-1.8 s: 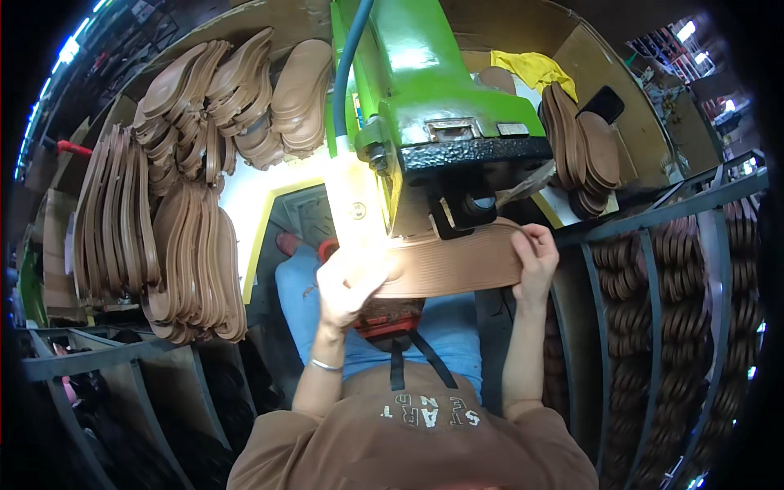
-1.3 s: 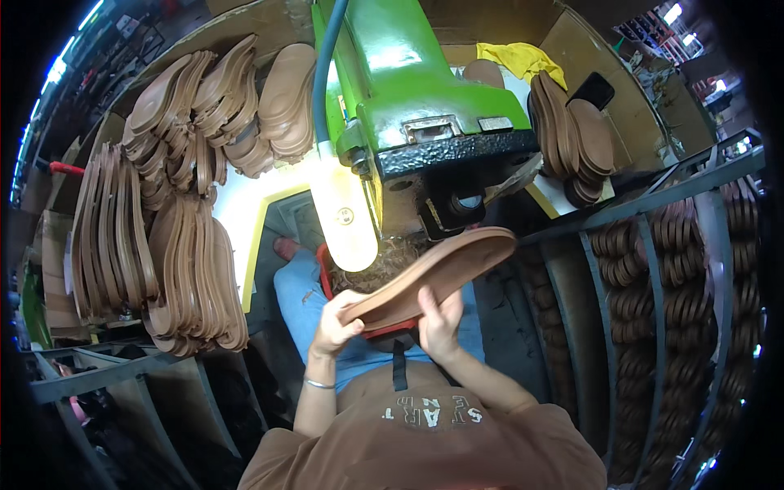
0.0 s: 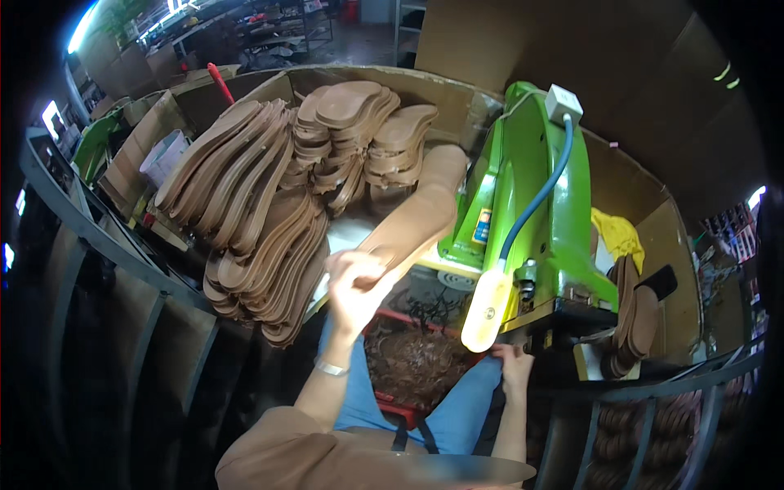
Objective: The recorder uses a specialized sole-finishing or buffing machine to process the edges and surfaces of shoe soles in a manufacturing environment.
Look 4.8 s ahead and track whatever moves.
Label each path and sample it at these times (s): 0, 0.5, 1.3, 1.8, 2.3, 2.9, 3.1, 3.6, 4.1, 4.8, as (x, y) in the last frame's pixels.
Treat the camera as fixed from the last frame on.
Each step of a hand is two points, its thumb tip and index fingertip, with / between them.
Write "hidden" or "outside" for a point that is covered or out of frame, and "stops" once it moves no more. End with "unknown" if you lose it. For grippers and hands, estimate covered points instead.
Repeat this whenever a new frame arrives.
brown shoe sole: (404, 233) (446, 380) (508, 388) (460, 358) (431, 367) (434, 360) (433, 368) (456, 378) (472, 391) (487, 371)
left hand: (395, 276)/(379, 276) (446, 380)/(444, 340) (478, 366)/(478, 352) (416, 341)/(419, 325) (359, 370)/(362, 359) (361, 337)/(363, 324) (359, 370)/(361, 356) (462, 362)/(459, 348) (484, 357)/(481, 348) (438, 357)/(439, 344)
right hand: (503, 343)/(505, 336) (459, 426)/(471, 404) (553, 411)/(562, 400) (538, 358)/(549, 338) (485, 356)/(491, 341) (502, 357)/(514, 346) (484, 353)/(496, 333) (494, 351)/(503, 348) (430, 431)/(440, 414) (551, 371)/(552, 365)

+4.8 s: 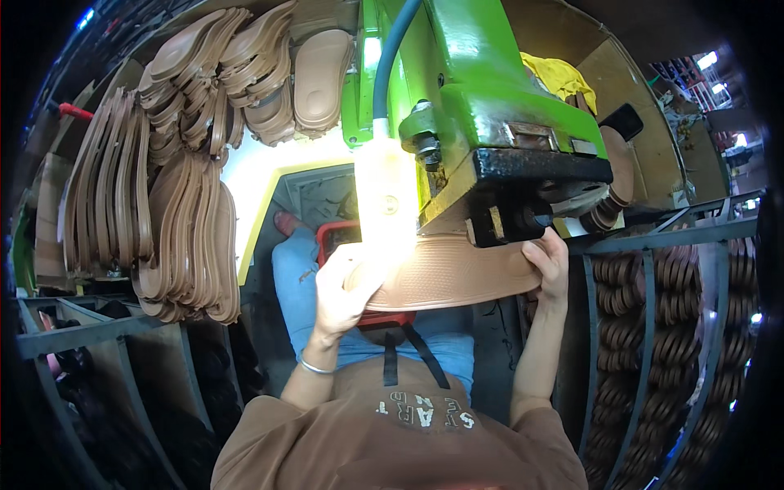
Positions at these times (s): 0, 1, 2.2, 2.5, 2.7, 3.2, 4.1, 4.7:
brown shoe sole: (443, 272) (441, 269) (468, 271) (463, 271) (465, 264) (466, 278) (453, 274) (393, 284)
left hand: (382, 271)/(377, 255) (384, 278)/(374, 269) (441, 253)/(424, 232) (408, 261)/(391, 247) (405, 265)/(391, 252) (411, 255)/(402, 240) (394, 256)/(382, 244) (345, 313)/(333, 304)
right hand: (525, 247)/(524, 238) (527, 249)/(530, 238) (517, 303)/(512, 293) (538, 282)/(537, 282) (548, 259)/(546, 257) (543, 300)/(542, 296) (539, 280)/(537, 273) (440, 250)/(465, 233)

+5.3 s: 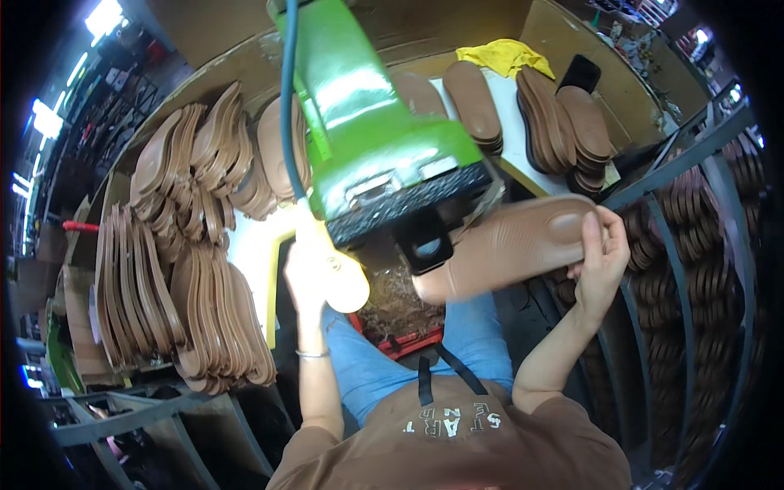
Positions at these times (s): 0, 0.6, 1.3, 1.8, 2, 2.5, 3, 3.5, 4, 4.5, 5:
brown shoe sole: (508, 247) (467, 91) stops
brown shoe sole: (279, 145) (262, 174) (433, 312) (462, 310) (476, 288) (416, 297) (390, 321) (413, 299) (406, 327) (456, 310) (430, 291)
left hand: (320, 257)/(313, 246) (271, 212)/(249, 197) (417, 303)/(416, 290) (425, 286)/(422, 270) (427, 288)/(420, 265) (355, 320)/(348, 296) (356, 352)/(355, 341) (369, 310)/(361, 296) (402, 309)/(395, 290) (419, 292)/(411, 276) (370, 299)/(363, 284)
right hand: (588, 217)/(587, 208) (428, 207)/(426, 197) (454, 354)/(449, 328) (491, 357)/(489, 327) (535, 300)/(540, 276) (486, 260)/(495, 237) (425, 280)/(423, 246) (480, 266)/(490, 247) (409, 279)/(409, 247) (516, 338)/(519, 324) (498, 213)/(494, 210)

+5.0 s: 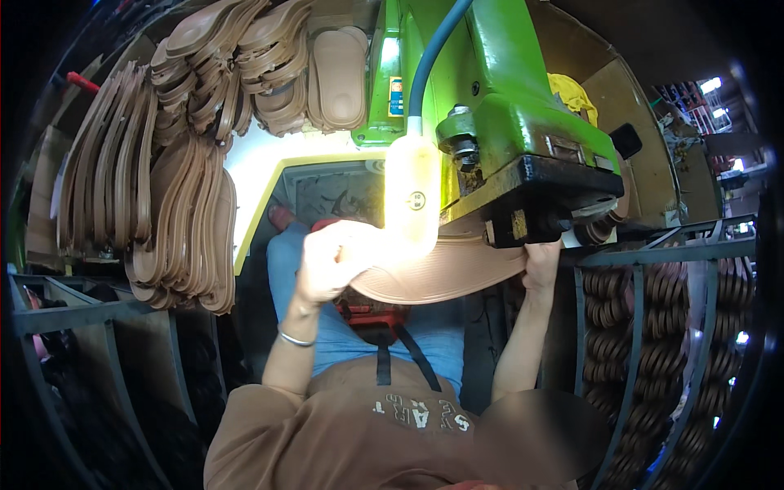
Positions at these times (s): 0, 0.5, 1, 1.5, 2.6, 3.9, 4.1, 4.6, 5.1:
brown shoe sole: (435, 269) (368, 285) (437, 269) (397, 288) (488, 270) (532, 113) (525, 107) hidden hidden
brown shoe sole: (338, 77) (338, 77) (338, 77) (338, 77) (338, 77) (328, 98) (294, 205) (425, 310) (435, 299)
left hand: (374, 256)/(372, 238) (298, 304)/(285, 294) (409, 248)/(401, 237) (347, 310)/(337, 299) (421, 271)/(418, 245) (302, 144)/(291, 129) (249, 231)/(221, 221) (405, 251)/(422, 248) (446, 263)/(438, 244)
right hand: (523, 222)/(519, 217) (418, 252)/(430, 233) (527, 224)/(524, 224) (441, 242)/(444, 236) (543, 258)/(553, 247) (528, 150)/(540, 145) (467, 228)/(486, 205) (436, 342)/(437, 325) (417, 347)/(419, 325)

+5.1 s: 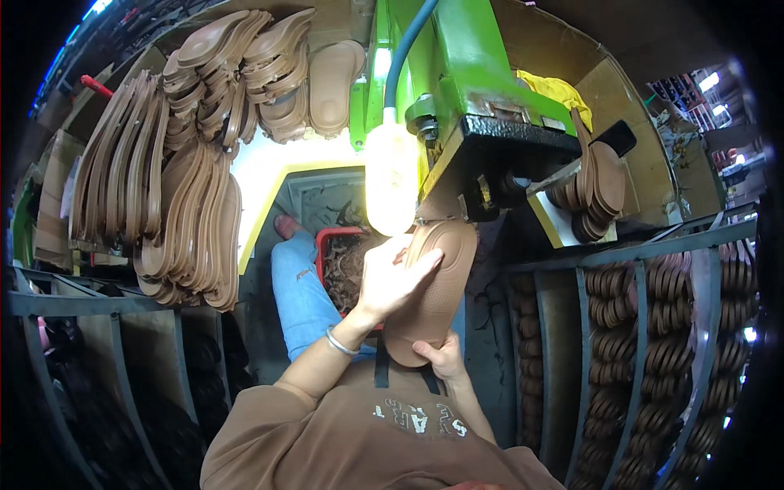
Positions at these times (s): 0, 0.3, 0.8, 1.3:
brown shoe sole: (430, 294) (445, 294) (472, 253) (384, 255)
left hand: (439, 257)/(431, 240) (424, 273)/(421, 256) (416, 257)/(417, 237) (323, 264)/(321, 243)
right hand: (415, 346)/(418, 324) (471, 346)/(476, 326) (543, 230)/(548, 218) (474, 238)/(487, 205)

